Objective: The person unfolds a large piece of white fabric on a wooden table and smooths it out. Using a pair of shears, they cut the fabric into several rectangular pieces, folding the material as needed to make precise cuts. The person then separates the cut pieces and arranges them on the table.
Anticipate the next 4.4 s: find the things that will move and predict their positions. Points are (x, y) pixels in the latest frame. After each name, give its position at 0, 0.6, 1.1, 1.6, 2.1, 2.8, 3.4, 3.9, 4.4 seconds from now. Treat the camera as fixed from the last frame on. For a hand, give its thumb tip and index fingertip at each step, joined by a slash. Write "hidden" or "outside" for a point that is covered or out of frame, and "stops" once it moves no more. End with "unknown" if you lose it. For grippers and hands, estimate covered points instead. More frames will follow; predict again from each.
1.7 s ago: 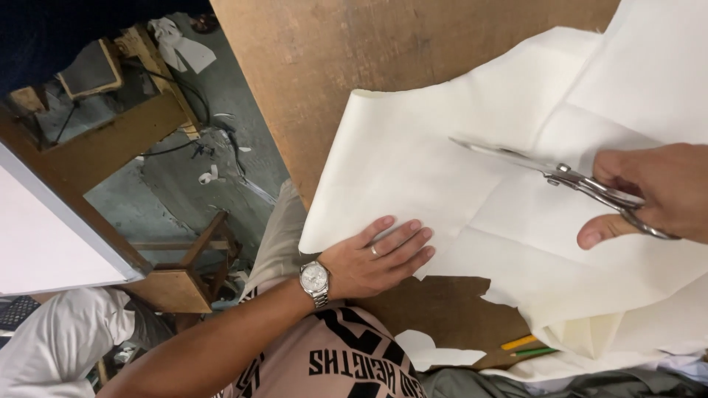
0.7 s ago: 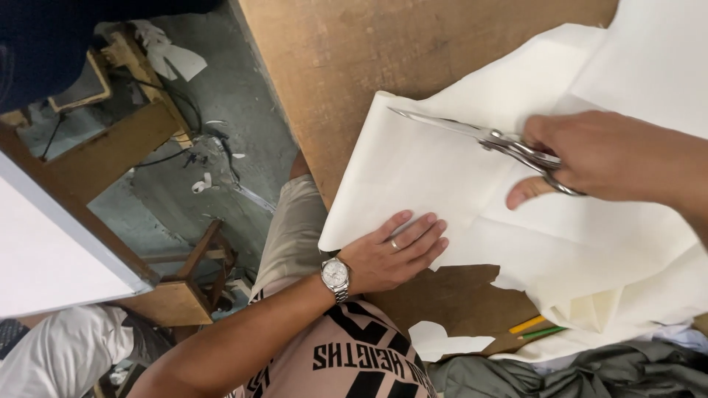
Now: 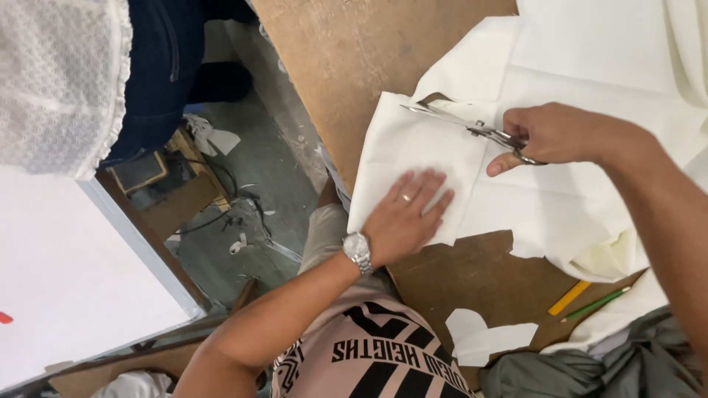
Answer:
metal tailor's shears: (479, 128) (458, 105) (526, 222) (490, 306) (377, 307) (385, 296) (391, 296) (393, 289) (398, 292)
large white fabric: (603, 122) (603, 122) (608, 168) (589, 272) stops
rectangular white fabric piece: (418, 171) (419, 172) (415, 199) (388, 175) (384, 166) (386, 166) (384, 166) stops
left hand: (441, 220)/(450, 189) (439, 191)/(437, 152) (487, 109)/(517, 87) (406, 182)/(413, 147) (409, 237)/(443, 192) (407, 252)/(441, 196) (405, 253)/(437, 198) stops
right hand: (488, 175)/(522, 150) (474, 153)/(511, 126) (510, 234)/(539, 210) (446, 308)/(452, 308) (340, 327)/(343, 329) (340, 307)/(351, 313) (342, 302)/(357, 320) (345, 295)/(358, 311) (349, 296)/(362, 321)

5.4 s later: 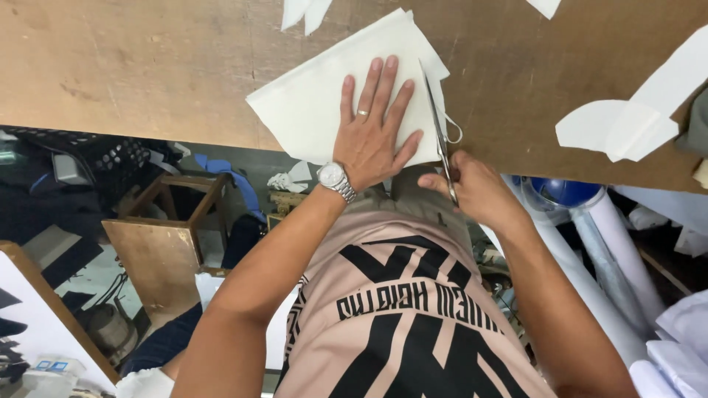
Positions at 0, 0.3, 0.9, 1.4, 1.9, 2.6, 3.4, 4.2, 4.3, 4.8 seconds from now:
metal tailor's shears: (441, 144) (432, 131) (505, 143) (647, 99) (640, 94) (632, 119) stops
large white fabric: (542, 6) (542, 6) (542, 6) (542, 6) (542, 6) (542, 6) (542, 6) outside outside outside
rectangular white fabric piece: (352, 97) (345, 100) (308, 88) (338, 115) (403, 117) (393, 115) (414, 83) (474, 110) (527, 109) outside
left hand: (422, 129)/(412, 78) (415, 124)/(410, 77) (424, 108)/(422, 68) (369, 112)/(350, 76) (323, 90)/(314, 84) (363, 115)/(360, 100) (295, 116)/(272, 107) (369, 53)/outside (356, 18)/outside (334, 15)/outside
right hand: (416, 175)/(447, 181) (410, 162)/(441, 166) (476, 172)/(490, 169) (581, 121)/(626, 131) (601, 115)/(626, 94) (398, 94)/(403, 98) (527, 58)/(553, 19) (503, 126)/(504, 106) (551, 126)/(556, 107) (550, 90)/(584, 54)

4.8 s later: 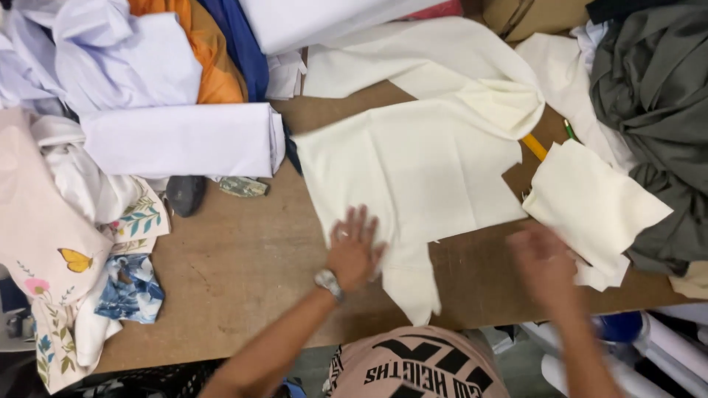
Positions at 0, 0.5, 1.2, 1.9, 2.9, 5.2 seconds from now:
large white fabric: (415, 160) (436, 205) (354, 242) (273, 257) (300, 224) (328, 278)
small white fabric scrap: hidden (507, 325) (496, 302) stops
left hand: (383, 243)/(375, 214) (369, 271)/(372, 262) (296, 278)/(283, 268) outside (102, 273)/(72, 245) (205, 346)/(197, 348)
right hand: (525, 251)/(533, 228) (512, 304)/(513, 298) (396, 148)/(381, 139) (574, 142)/(563, 130) (504, 155)/(504, 153) (553, 227)/(556, 221)

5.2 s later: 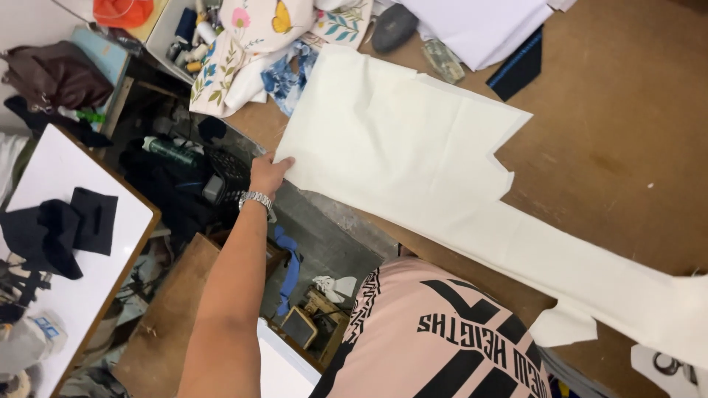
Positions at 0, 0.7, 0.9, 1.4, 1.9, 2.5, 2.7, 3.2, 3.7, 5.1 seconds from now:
large white fabric: (442, 182) (403, 161) (451, 175) (492, 184) (568, 225) (548, 204) (516, 178) (545, 165) (516, 176) (440, 152)
rectangular white fabric piece: outside outside outside outside (622, 291) (612, 276) (635, 285) (588, 257) (677, 242) (677, 242)
left hand: (295, 159)/(285, 157) (297, 142)/(294, 138) (395, 154)/(401, 143) (431, 191)/(403, 166) (504, 226)/(511, 213) (496, 160)/(493, 150) (447, 171)/(439, 133) (610, 250)/(598, 235) (551, 271)/(543, 233) (400, 167)/(391, 134)
right hand: (683, 310)/(695, 307) (452, 260)/(451, 234) (490, 272)/(488, 261) (664, 326)/(689, 320) (649, 297)/(653, 297) (656, 297)/(689, 306) (690, 303)/outside (659, 287)/(659, 280) (676, 339)/(693, 330) (531, 230)/(540, 229)

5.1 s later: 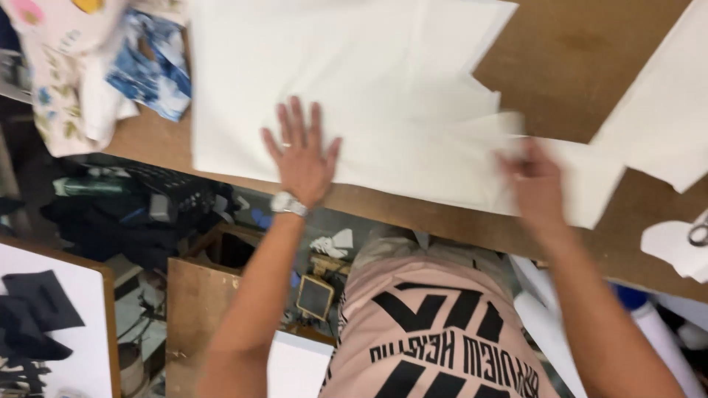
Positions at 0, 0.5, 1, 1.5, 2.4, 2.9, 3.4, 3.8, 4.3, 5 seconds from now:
metal tailor's shears: (699, 232) (699, 232) (699, 232) (699, 232) (699, 232) (699, 232) (699, 232) (699, 232) (699, 232) outside
large white fabric: (376, 111) (392, 140) (369, 137) (340, 129) (335, 150) (349, 149) (343, 137) (342, 145) stops
left hand: (339, 137)/(313, 101) (411, 163)/(392, 122) (435, 172)/(420, 136) (379, 155)/(376, 122) (403, 169)/(397, 161) (416, 171)/(409, 162) (418, 151)/(417, 142) (410, 147)/(410, 140) (489, 215)/(500, 183) (511, 245)/(520, 209)
right hand: (507, 160)/(517, 156) outside unknown

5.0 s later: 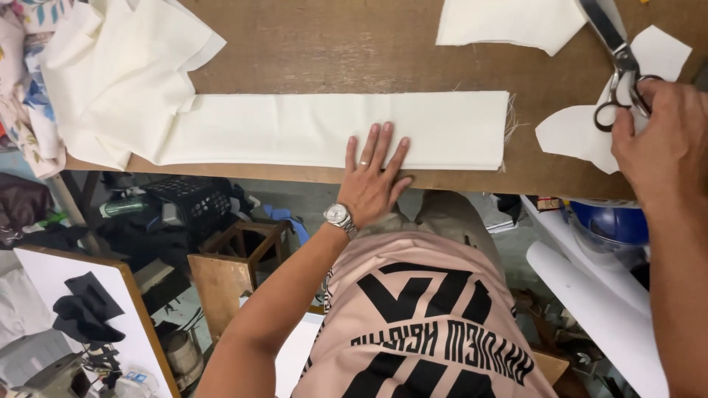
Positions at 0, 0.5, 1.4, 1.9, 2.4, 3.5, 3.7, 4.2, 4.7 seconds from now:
metal tailor's shears: (624, 61) (641, 93) (367, 212) (379, 221) (376, 222) (375, 201) (375, 202) (374, 192) (374, 170)
left hand: (411, 179)/(404, 138) (343, 165)/(342, 153) (354, 167)/(357, 157) (359, 152)/(360, 143) (363, 162)/(367, 148) (365, 162)/(367, 155) (366, 162)/(368, 155) (363, 163)/(366, 157) (360, 165)/(364, 157)
right hand: (621, 110)/(640, 88) (610, 139)/(662, 118) (351, 243)/(368, 245) (382, 254)/(374, 252) (365, 252)/(377, 252) (354, 231)/(377, 243) (357, 231)/(378, 247) (357, 218)/(379, 233) (357, 196)/(377, 213)

